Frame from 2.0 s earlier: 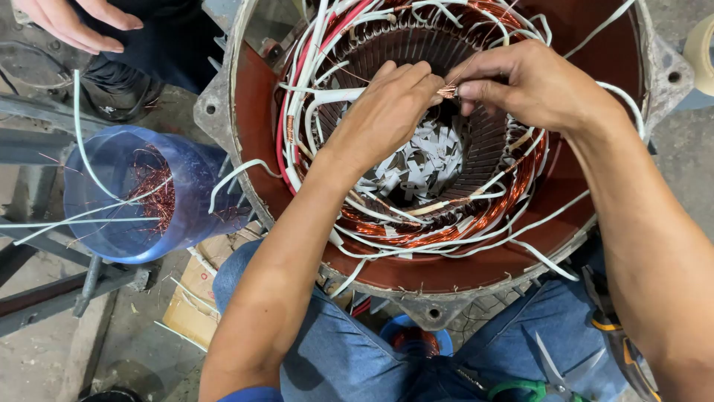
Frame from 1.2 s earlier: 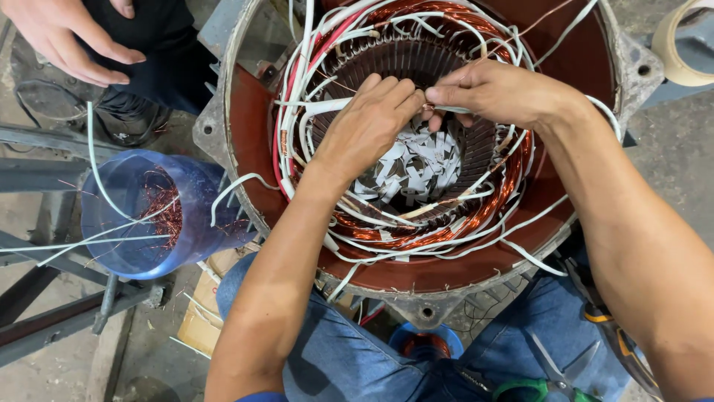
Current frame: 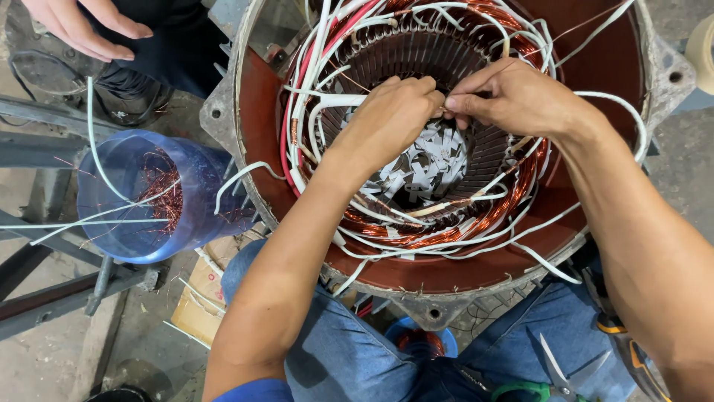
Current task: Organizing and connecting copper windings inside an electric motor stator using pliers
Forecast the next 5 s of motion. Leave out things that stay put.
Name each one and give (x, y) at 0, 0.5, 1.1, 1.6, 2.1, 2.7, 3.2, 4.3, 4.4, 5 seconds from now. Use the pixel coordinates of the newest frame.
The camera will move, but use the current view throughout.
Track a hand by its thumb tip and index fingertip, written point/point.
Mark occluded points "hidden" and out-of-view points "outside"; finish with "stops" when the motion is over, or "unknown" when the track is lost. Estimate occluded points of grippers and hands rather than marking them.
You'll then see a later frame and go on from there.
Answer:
thin copper wire strand: (549, 40) (543, 39) (482, 86) (440, 119) (447, 119) (449, 117) (453, 99) hidden hidden (450, 133)
left hand: (429, 109)/(435, 111) (410, 106)/(440, 101) (416, 105)/(441, 90) (417, 95)/(435, 113) (424, 104)/(436, 108) (422, 112)/(440, 104) (418, 100)/(437, 96) (413, 100)/(436, 106) (415, 103)/(433, 115) (419, 94)/(432, 111)
right hand: (446, 104)/(453, 128) (458, 111)/(449, 99) (438, 119)/(445, 120) (452, 110)/(445, 97) (454, 109)/(451, 116) (457, 108)/(458, 113) (452, 124)/(453, 97) (437, 122)/(442, 144) (446, 124)/(452, 143) (419, 192)/(433, 148)

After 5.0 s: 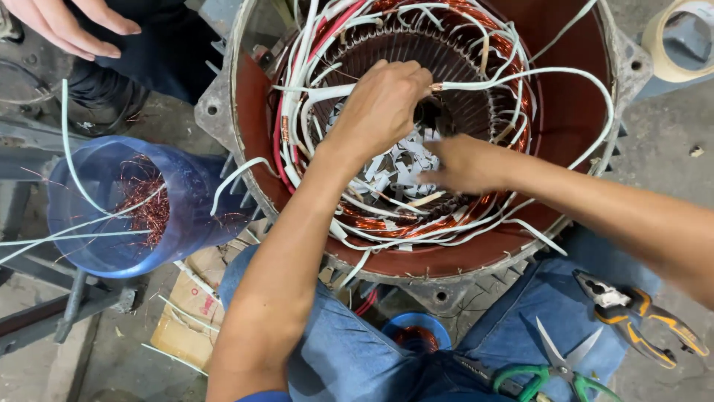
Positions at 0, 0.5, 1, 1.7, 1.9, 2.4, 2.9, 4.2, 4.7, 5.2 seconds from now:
thin copper wire strand: (437, 125) (435, 103) (433, 74) (442, 93) (444, 98) (450, 110) (425, 61) hidden hidden (436, 61)
left hand: (411, 86)/(422, 102) (384, 98)/(422, 102) (385, 102)/(426, 95) (418, 80)/(419, 102) (419, 80)/(414, 107) (430, 93)/(419, 100) (428, 94)/(417, 103) (425, 91)/(432, 86) (398, 88)/(419, 87) (420, 87)/(426, 94)
right hand: (412, 182)/(421, 141) (425, 93)/(422, 102) (431, 67)/(445, 65) (426, 118)/(444, 126) (419, 98)/(431, 105) (464, 59)/(432, 51) (425, 38)/(428, 50) (420, 89)/(413, 37) (441, 80)/(415, 65) (436, 31)/(444, 38)

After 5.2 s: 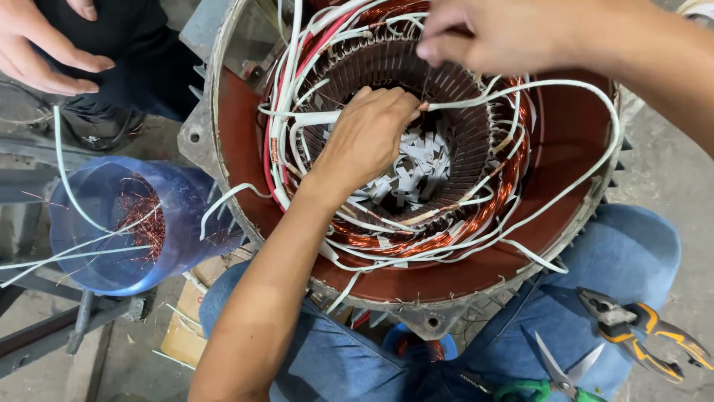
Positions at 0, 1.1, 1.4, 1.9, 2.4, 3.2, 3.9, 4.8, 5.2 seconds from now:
thin copper wire strand: (426, 82) hidden hidden hidden (423, 98) hidden hidden (422, 117) (424, 118)
left hand: (409, 111)/(416, 116) (414, 104)/(433, 93) (414, 103)/(403, 125) (418, 107)/(420, 119) (416, 107)/(429, 104) (412, 104)/(413, 124) (413, 116)/(413, 98) (418, 112)/(419, 115) (421, 125)/(413, 114)
right hand: (424, 52)/(434, 57) (420, 104)/(407, 90) (402, 76)/(409, 90) (442, 85)/(418, 63) (427, 111)/(429, 114) (404, 73)/(393, 63) (419, 108)/(430, 112) (436, 139)/(425, 133) (436, 162)/(446, 116)

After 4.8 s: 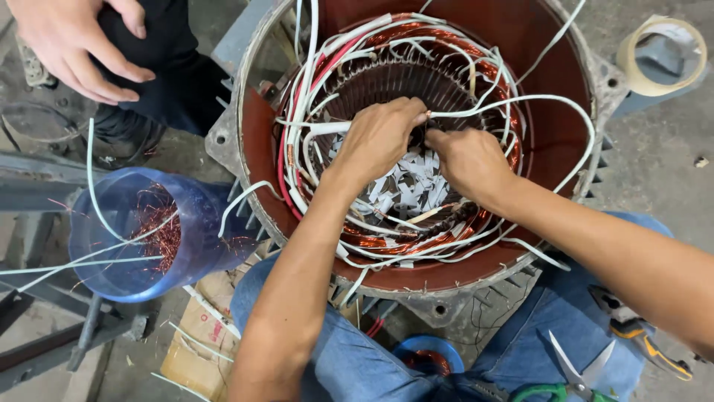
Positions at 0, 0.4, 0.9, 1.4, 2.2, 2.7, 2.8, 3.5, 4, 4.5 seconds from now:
thin copper wire strand: (425, 127) (427, 127) (429, 127) (433, 127) (444, 101) (420, 107) (422, 105) (430, 134) (437, 132) (444, 129)
left hand: (422, 119)/(423, 123) (425, 130)/(418, 121) (419, 117)/(411, 114) (417, 124)/(429, 114) (420, 124)/(413, 132) (427, 124)/(417, 126) (421, 122)/(415, 129) (415, 123)/(421, 124) (416, 119)/(426, 111) (419, 124)/(425, 118)
right hand: (438, 146)/(428, 142) (439, 167)/(447, 126) (411, 95)/(413, 105) (461, 132)/(446, 144) (463, 103)/(459, 93) (430, 103)/(418, 99) (436, 89)/(430, 95) (443, 151)/(441, 141) (441, 125)/(441, 126) (428, 125)/(421, 134)

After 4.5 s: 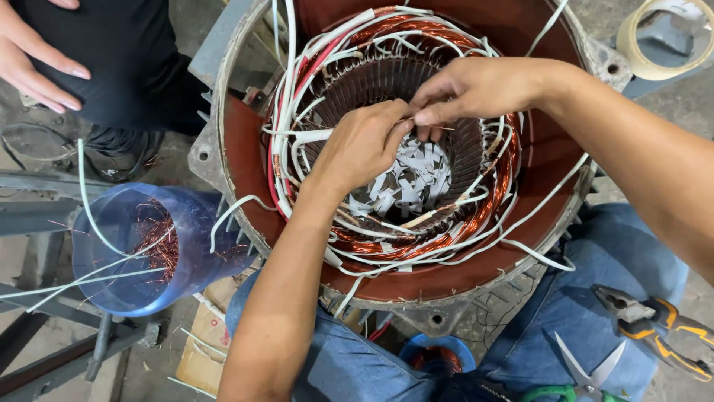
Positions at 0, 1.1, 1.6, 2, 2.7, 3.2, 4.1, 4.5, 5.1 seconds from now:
black and orange pliers: (649, 324) (649, 324) (649, 324) (649, 324) (649, 324) (655, 332) (475, 120) (444, 106) (454, 110)
white lead wire with copper splice: (411, 118) (414, 120) (418, 118) (421, 116) (421, 107) (418, 109) (409, 80) (439, 88) (446, 93)
thin copper wire strand: (437, 126) (416, 113) (417, 108) hidden hidden hidden hidden hidden hidden
left hand: (409, 123)/(416, 116) (419, 126)/(412, 116) (415, 127)/(409, 129) (414, 122)/(411, 127) (412, 116)/(422, 97) (406, 115)/(418, 100) (394, 89)/(403, 85) (398, 96)/(390, 74) (402, 99)/(391, 80)
right hand: (419, 124)/(414, 132) (432, 116)/(414, 122) (425, 101)/(429, 99) (445, 116)/(448, 113) (670, 261)/(671, 242) (645, 370)/(671, 352) (488, 184)/(484, 136) (452, 163)/(458, 129) (468, 146)/(481, 135)

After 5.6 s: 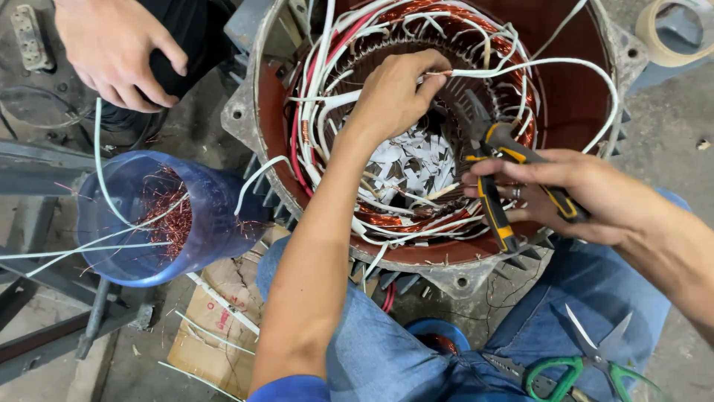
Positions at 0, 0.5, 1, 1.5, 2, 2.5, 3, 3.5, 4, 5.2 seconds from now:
black and orange pliers: (504, 159) (498, 133) (470, 133) (473, 128) (473, 129) (470, 128) (468, 128) (460, 127) (466, 125) (500, 127)
left hand: (443, 77)/(448, 72) (441, 79)/(435, 84) (442, 65)/(435, 80) (439, 64)/(432, 80) (440, 66)/(434, 77) (441, 67)/(436, 78) (441, 65)/(431, 81) (440, 63)/(438, 75) (442, 62)/(435, 78) (442, 90)/(436, 108)
right hand: (504, 169)/(469, 173) (491, 127)/(471, 149) (462, 150)/(453, 158) (465, 156)/(454, 152) (464, 156)/(457, 152) (459, 157)/(455, 158) (458, 161)/(453, 160) (450, 157)/(445, 157) (461, 158)/(451, 155) (498, 138)/(499, 149)

